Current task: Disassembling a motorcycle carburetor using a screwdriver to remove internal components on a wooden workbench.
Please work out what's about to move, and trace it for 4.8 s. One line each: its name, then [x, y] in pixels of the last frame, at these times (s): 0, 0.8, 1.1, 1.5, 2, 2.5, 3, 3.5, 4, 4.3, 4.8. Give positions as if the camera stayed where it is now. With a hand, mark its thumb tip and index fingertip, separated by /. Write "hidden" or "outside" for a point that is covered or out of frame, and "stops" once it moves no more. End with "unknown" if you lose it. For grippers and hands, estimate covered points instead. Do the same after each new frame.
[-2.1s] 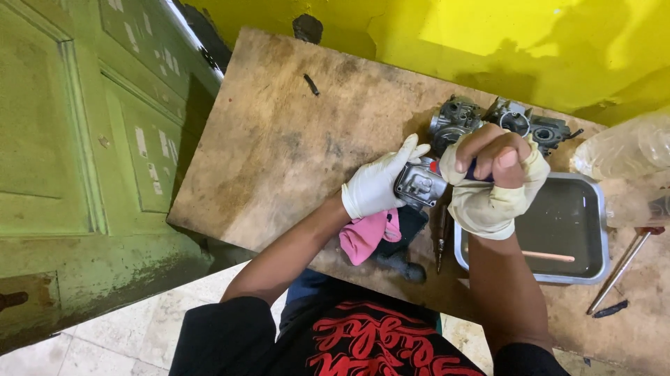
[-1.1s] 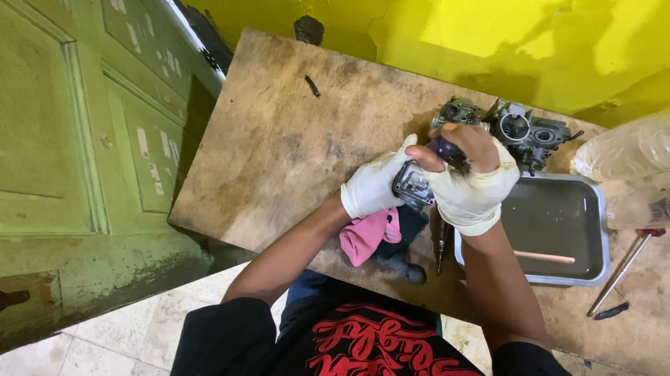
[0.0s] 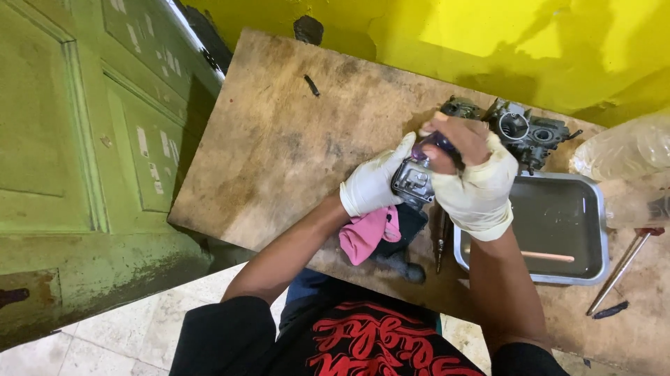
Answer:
left hand: [404, 198]/[408, 135] [403, 198]/[409, 136] [406, 198]/[417, 153] [407, 201]/[413, 138] stops
right hand: [424, 143]/[429, 121] [417, 152]/[432, 122] [409, 151]/[428, 123] [418, 149]/[431, 131] [414, 149]/[437, 118] [421, 143]/[426, 122] [425, 143]/[429, 121] [421, 146]/[438, 127] [420, 148]/[437, 123] [426, 144]/[443, 125] [424, 141]/[442, 118]

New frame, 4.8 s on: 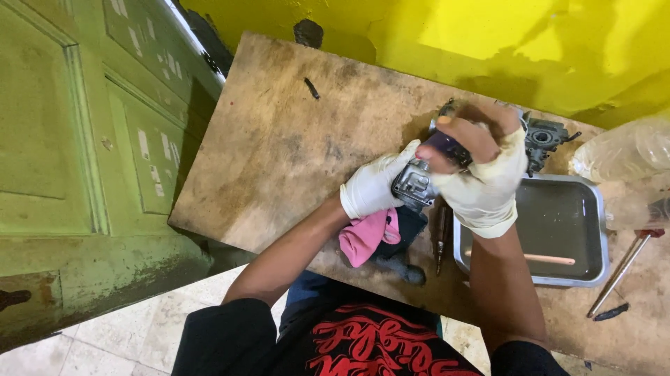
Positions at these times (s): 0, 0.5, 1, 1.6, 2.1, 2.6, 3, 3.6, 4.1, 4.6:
right hand: [423, 143]/[441, 120] [431, 144]/[440, 123] [436, 147]/[454, 120] [433, 146]/[453, 125] [435, 145]/[447, 122] [432, 155]/[442, 131] [426, 150]/[436, 128] [443, 138]/[452, 119] [437, 145]/[452, 124] [448, 150]/[459, 122]

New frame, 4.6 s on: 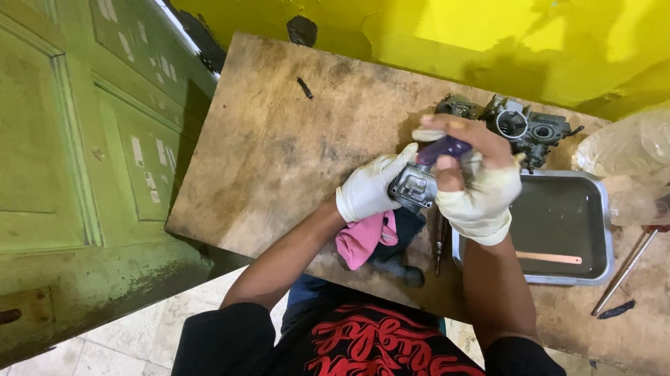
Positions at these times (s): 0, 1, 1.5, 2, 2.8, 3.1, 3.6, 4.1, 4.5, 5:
silver carburetor float bowl: [414, 187] [409, 193] [407, 196] [411, 190] [419, 180] [419, 178] [411, 176] [410, 175] [445, 164] [481, 186]
purple screwdriver handle: [443, 149] [413, 162] [406, 164] [407, 163] [477, 170] [478, 165] [423, 180] [420, 176] [476, 166] [503, 189]
screwdriver shaft with red collar: hidden [518, 183] [516, 185] [512, 187] [581, 213] hidden hidden hidden hidden [596, 217]
left hand: [401, 200]/[409, 148] [411, 196]/[406, 140] [414, 192]/[405, 137] [415, 191]/[401, 139] [417, 189]/[402, 136] [410, 198]/[404, 133] [407, 196]/[402, 133] [408, 196]/[403, 133] [417, 196]/[401, 135] [418, 193]/[400, 134]
right hand: [439, 154]/[450, 124] [404, 170]/[421, 163] [403, 174]/[417, 158] [404, 173]/[419, 157] [478, 187]/[491, 186] [458, 179]/[466, 167] [416, 197]/[421, 164] [414, 198]/[421, 163] [453, 178]/[461, 153] [481, 205]/[506, 183]

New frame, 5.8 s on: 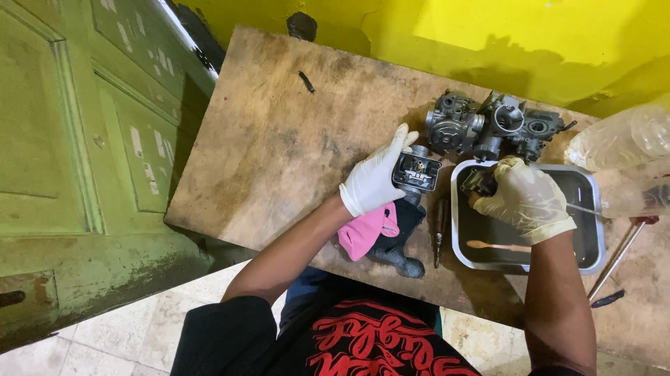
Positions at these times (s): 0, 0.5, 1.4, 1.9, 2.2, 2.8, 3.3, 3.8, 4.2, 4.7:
purple screwdriver handle: [489, 183] [495, 183] [417, 236] [387, 199] [378, 198] [432, 163] [429, 143] [422, 151] [415, 146] [413, 145]
screwdriver shaft with red collar: [583, 209] [589, 215] [392, 226] [417, 212] [432, 204] [460, 189] [459, 179] [457, 170] [495, 172] [501, 160]
left hand: [417, 185]/[401, 126] [417, 184]/[402, 126] [406, 187]/[404, 126] [415, 189]/[403, 124] [417, 193]/[404, 120] [400, 195]/[402, 129] [403, 194]/[407, 129] [405, 194]/[413, 135] [413, 184]/[405, 128] [401, 184]/[403, 127]
right hand: [475, 202]/[504, 187] [474, 190]/[496, 182] [380, 232]/[387, 229] [390, 216]/[385, 190] [390, 223]/[385, 193] [446, 189]/[450, 174] [444, 162]/[459, 164] [448, 176]/[452, 159] [491, 182]/[485, 173] [513, 154]/[514, 151]

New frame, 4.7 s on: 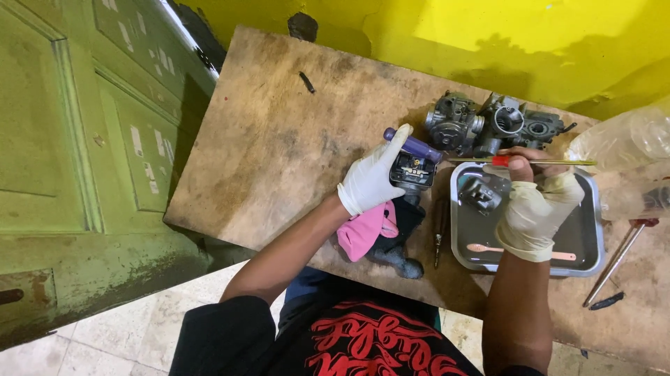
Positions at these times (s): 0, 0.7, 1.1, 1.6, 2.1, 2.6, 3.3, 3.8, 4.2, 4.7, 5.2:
purple screwdriver handle: [415, 146] [415, 142] [413, 141] [413, 143] [437, 213] [419, 216] [516, 195] [558, 159] [505, 151] [500, 154] [471, 148]
screwdriver shaft with red collar: [502, 161] [459, 152] [452, 148] [451, 149] [470, 217] [439, 214] [484, 160] [484, 159] [452, 161] [449, 163] [438, 161]
right hand: [515, 155]/[516, 153] [464, 156]/[467, 148] [460, 150]/[460, 139] [449, 151]/[454, 138] [468, 218]/[462, 208] [424, 214]/[424, 205] [500, 192]/[517, 181] [570, 157]/[579, 143] [496, 149]/[518, 135] [490, 152]/[511, 140] [504, 136]/[493, 128]

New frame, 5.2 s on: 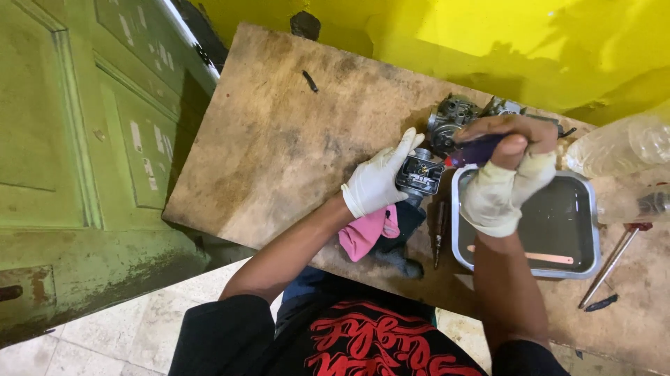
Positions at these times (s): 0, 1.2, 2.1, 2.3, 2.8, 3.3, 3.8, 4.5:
small grey metal carburetor body: [420, 174] [417, 170] [419, 176] [421, 182] [420, 187] stops
purple screwdriver handle: [482, 149] [452, 123] [514, 153] [479, 171] [448, 196] [447, 195] [444, 194] [443, 192]
screwdriver shaft with red collar: [448, 162] [430, 149] hidden hidden [525, 229] [523, 224] stops
left hand: [414, 191]/[412, 130] [401, 191]/[409, 129] [408, 190]/[417, 136] [414, 191]/[420, 143] [421, 190]/[426, 155] [413, 191]/[423, 153] [416, 192]/[426, 153] [410, 194]/[420, 155]
right hand: [516, 138]/[503, 130] [438, 113]/[460, 95] [522, 157]/[524, 134] [459, 162]/[455, 155] [440, 206]/[441, 184] [433, 190]/[435, 181] stops

